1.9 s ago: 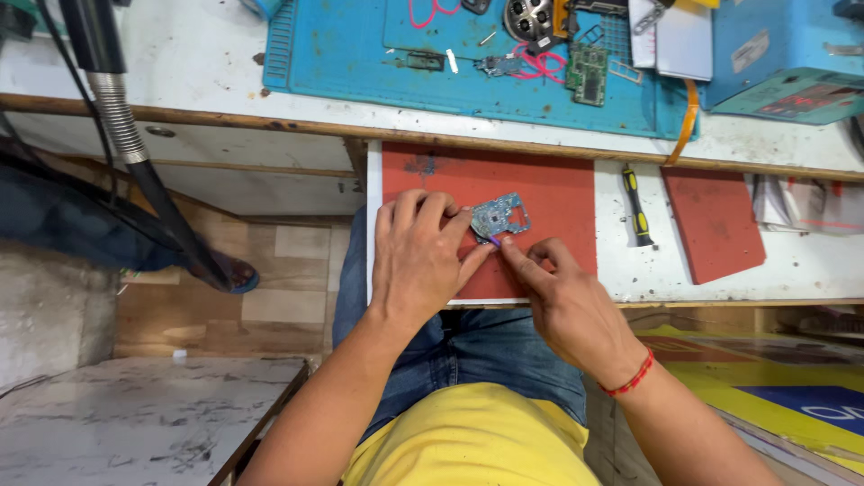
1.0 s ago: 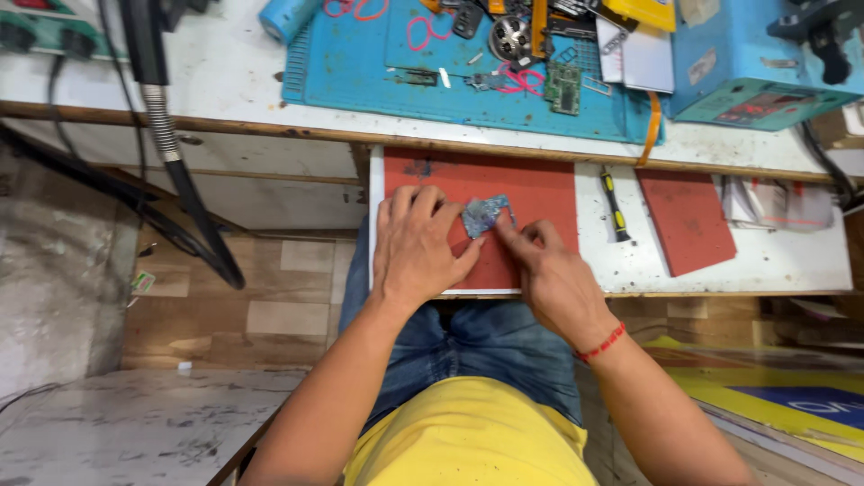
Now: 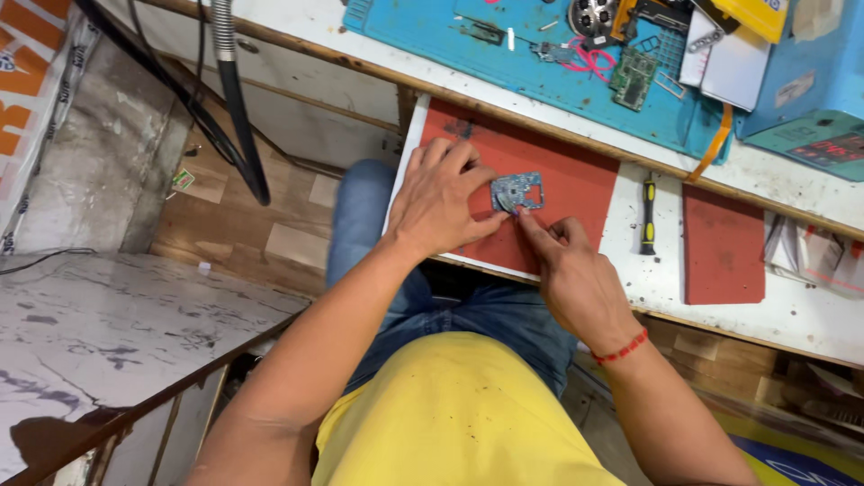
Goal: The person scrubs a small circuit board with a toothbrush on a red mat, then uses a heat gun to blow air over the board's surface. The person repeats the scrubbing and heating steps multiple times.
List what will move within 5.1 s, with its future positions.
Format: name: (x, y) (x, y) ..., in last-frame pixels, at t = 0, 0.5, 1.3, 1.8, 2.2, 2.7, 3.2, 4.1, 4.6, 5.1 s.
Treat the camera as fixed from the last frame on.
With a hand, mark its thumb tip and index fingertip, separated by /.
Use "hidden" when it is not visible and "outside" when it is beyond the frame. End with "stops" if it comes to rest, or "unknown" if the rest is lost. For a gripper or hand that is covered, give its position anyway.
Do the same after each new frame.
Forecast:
small blue circuit board: (516, 192) (518, 186) (508, 198) (514, 200) (526, 195) (499, 204) (501, 202) (500, 193) (514, 190) (488, 200)
purple toothbrush: (516, 209) (505, 203) (526, 206) (531, 197) (531, 207) (503, 215) (510, 211) (515, 193) (536, 188) (515, 184)
left hand: (498, 221)/(487, 184) (500, 217)/(493, 171) (494, 226)/(485, 185) (499, 222)/(490, 179) (508, 226)/(505, 172) (488, 230)/(477, 182) (489, 227)/(473, 180) (491, 221)/(468, 185) (505, 220)/(478, 185) (611, 411)/(592, 336)
right hand: (547, 254)/(521, 208) (541, 249)/(515, 204) (557, 253)/(532, 211) (559, 247)/(538, 203) (560, 252)/(538, 208) (536, 257)/(507, 215) (545, 255)/(516, 212) (537, 248)/(520, 203) (559, 238)/(543, 196) (543, 230)/(524, 191)

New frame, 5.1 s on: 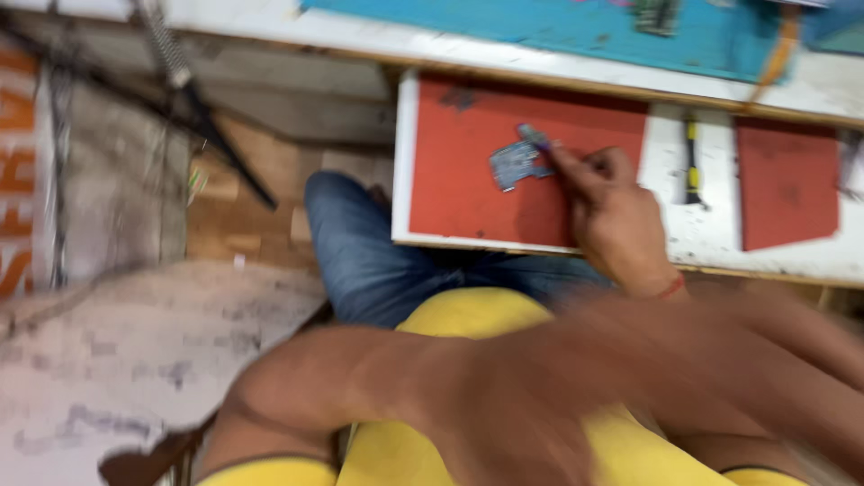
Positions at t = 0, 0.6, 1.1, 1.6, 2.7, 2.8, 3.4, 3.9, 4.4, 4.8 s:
small blue circuit board: (517, 163) (517, 163) (517, 163) (528, 145) (522, 155) (527, 155) (528, 156) (521, 159) (526, 142) (521, 140)
purple toothbrush: (543, 143) (550, 153) (531, 151) (518, 145) (551, 146) (526, 168) (522, 170) (520, 175) (525, 163) (524, 154)
left hand: (691, 451)/(663, 361) outside (622, 339)/(630, 273) (511, 190)/(494, 145) (509, 189)/(499, 148) (507, 188)/(499, 144) (509, 187)/(500, 144) (507, 188)/(493, 146) (507, 179)/(500, 140) (506, 184)/(492, 140)
right hand: (578, 192)/(554, 150) (574, 186)/(559, 156) (553, 215)/(551, 173) (563, 218)/(530, 168) (575, 205)/(548, 155) (561, 212)/(532, 162) (565, 210)/(535, 155) stops

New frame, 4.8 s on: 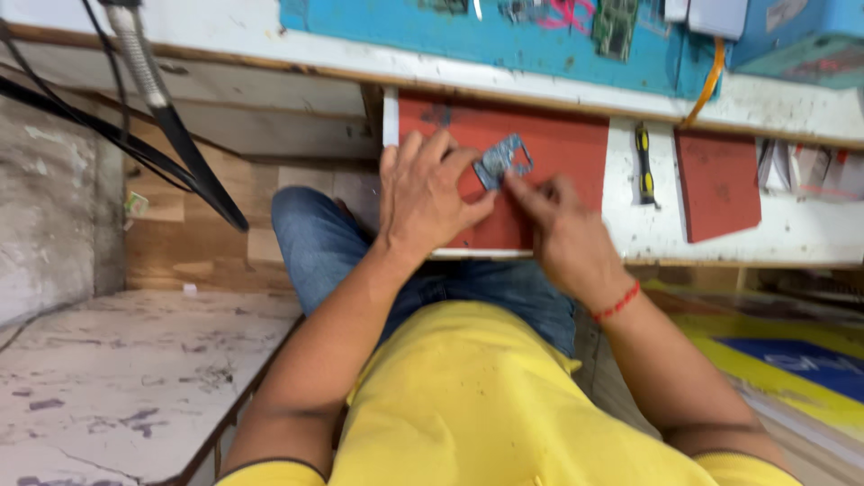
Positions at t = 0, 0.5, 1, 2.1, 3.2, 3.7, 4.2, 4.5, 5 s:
purple toothbrush: (505, 174) (497, 182) (503, 179) (515, 167) (505, 187) (512, 183) (514, 177) (497, 165) (534, 164)
left hand: (491, 203)/(476, 163) (490, 200)/(473, 161) (492, 194)/(476, 140) (491, 197)/(470, 175) (497, 200)/(478, 170) (497, 204)/(492, 154) (496, 201)/(489, 149) (493, 205)/(486, 146) (495, 209)/(489, 167)

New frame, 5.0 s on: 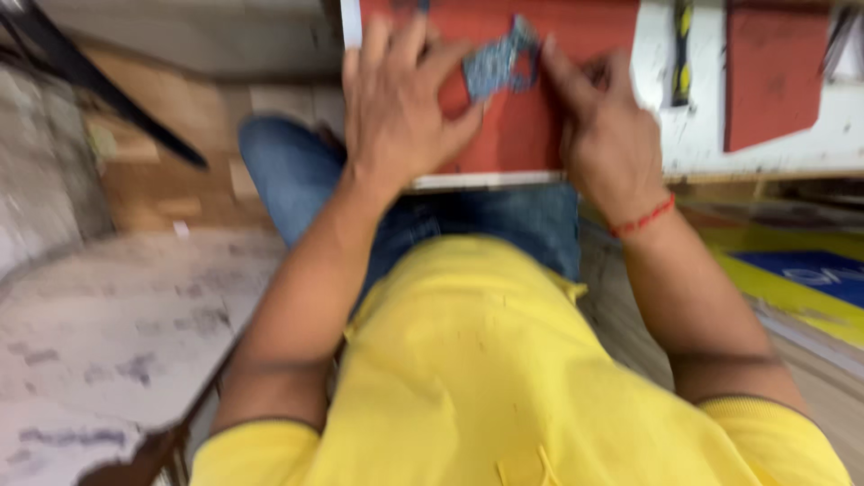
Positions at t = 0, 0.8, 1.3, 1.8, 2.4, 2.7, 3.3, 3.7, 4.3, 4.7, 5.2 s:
small blue circuit board: (498, 65) (506, 64) (505, 69) (497, 78) (488, 72) (482, 72) (471, 64) (470, 60) stops
purple toothbrush: (535, 45) (538, 35) (533, 43) (506, 82) (511, 99) (517, 79) (494, 64) (482, 96) (491, 66) (473, 82) (474, 73)
left hand: (486, 111)/(476, 53) (492, 103)/(478, 49) (493, 107)/(475, 57) (494, 121)/(468, 67) (498, 113)/(457, 69) (494, 110)/(451, 70) (480, 106)/(440, 89) (474, 108)/(439, 76) (462, 127)/(451, 102) (469, 120)/(463, 93) (465, 120)/(460, 93)
right hand: (559, 121)/(514, 60) (569, 110)/(537, 54) (566, 118)/(534, 60) (539, 119)/(512, 76) (544, 126)/(537, 102) (554, 117)/(534, 96) (528, 111)/(509, 90) (524, 125)/(502, 104) (519, 98)/(499, 73) (526, 108)/(497, 79) (517, 105)/(487, 72)

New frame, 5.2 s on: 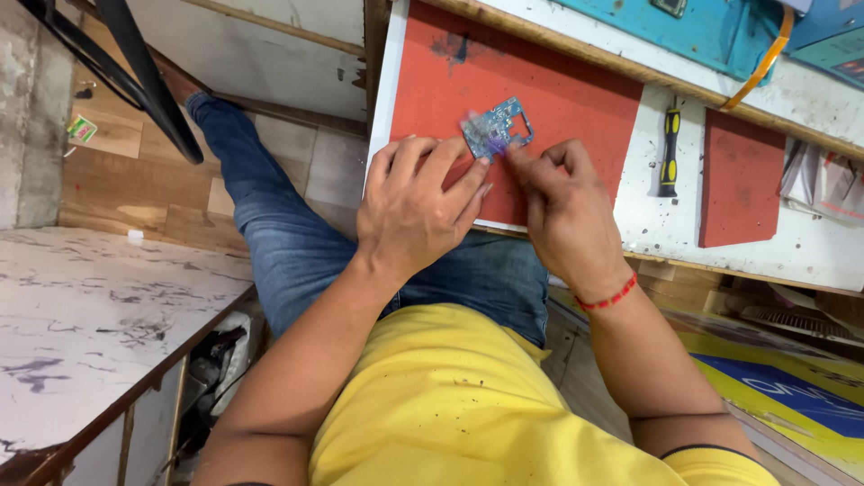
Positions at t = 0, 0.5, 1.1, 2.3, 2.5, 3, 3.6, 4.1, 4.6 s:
small blue circuit board: (497, 128) (495, 128) (501, 130) (499, 157) (496, 148) (494, 146) (495, 151) (502, 161) (500, 157)
purple toothbrush: (497, 144) (502, 136) (509, 145) (507, 160) (543, 142) (530, 141) (509, 153) (516, 164) (528, 154)
left hand: (482, 184)/(483, 158) (482, 184)/(483, 159) (480, 182)/(482, 159) (489, 181)/(471, 133) (485, 171)/(463, 136) (487, 169)/(479, 123) (489, 182)/(468, 135) (485, 188)/(465, 146) (496, 182)/(468, 144)
right hand: (531, 180)/(510, 145) (532, 184)/(510, 144) (548, 188)/(515, 135) (546, 199)/(521, 150) (568, 195)/(544, 146) (557, 200)/(533, 151) (540, 208)/(516, 162) (545, 208)/(522, 165) (557, 209)/(533, 147)

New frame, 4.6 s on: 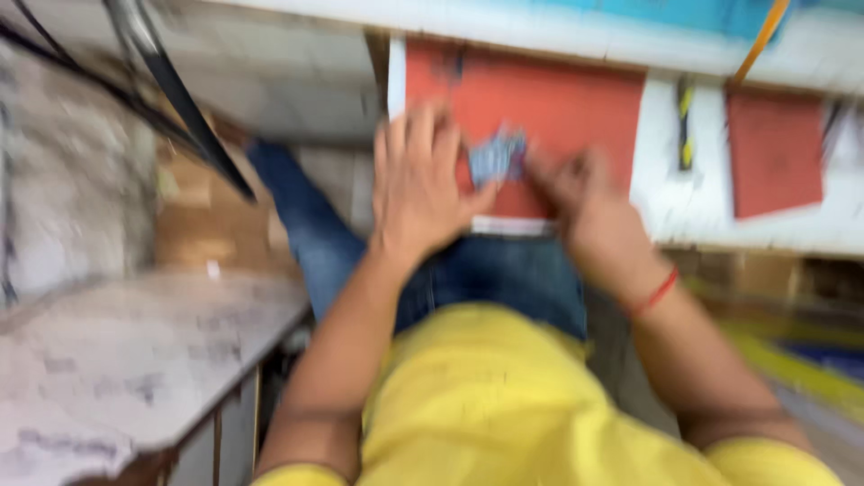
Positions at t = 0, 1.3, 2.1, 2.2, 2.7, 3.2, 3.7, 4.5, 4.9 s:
purple toothbrush: (520, 153) (505, 170) (518, 146) (496, 178) (504, 174) (525, 166) (524, 137) (508, 147) (503, 190)
left hand: (496, 183)/(463, 152) (486, 193)/(462, 161) (486, 191)/(460, 173) (484, 192)/(464, 150) (482, 186)/(469, 148) (487, 185)/(468, 151) (485, 193)/(467, 157) stops
right hand: (557, 200)/(522, 146) (551, 207)/(517, 164) (556, 202)/(523, 155) (550, 217)/(512, 175) (553, 213)/(514, 168) (572, 214)/(535, 171) (557, 195)/(521, 149) (550, 215)/(514, 163) (556, 231)/(516, 185)

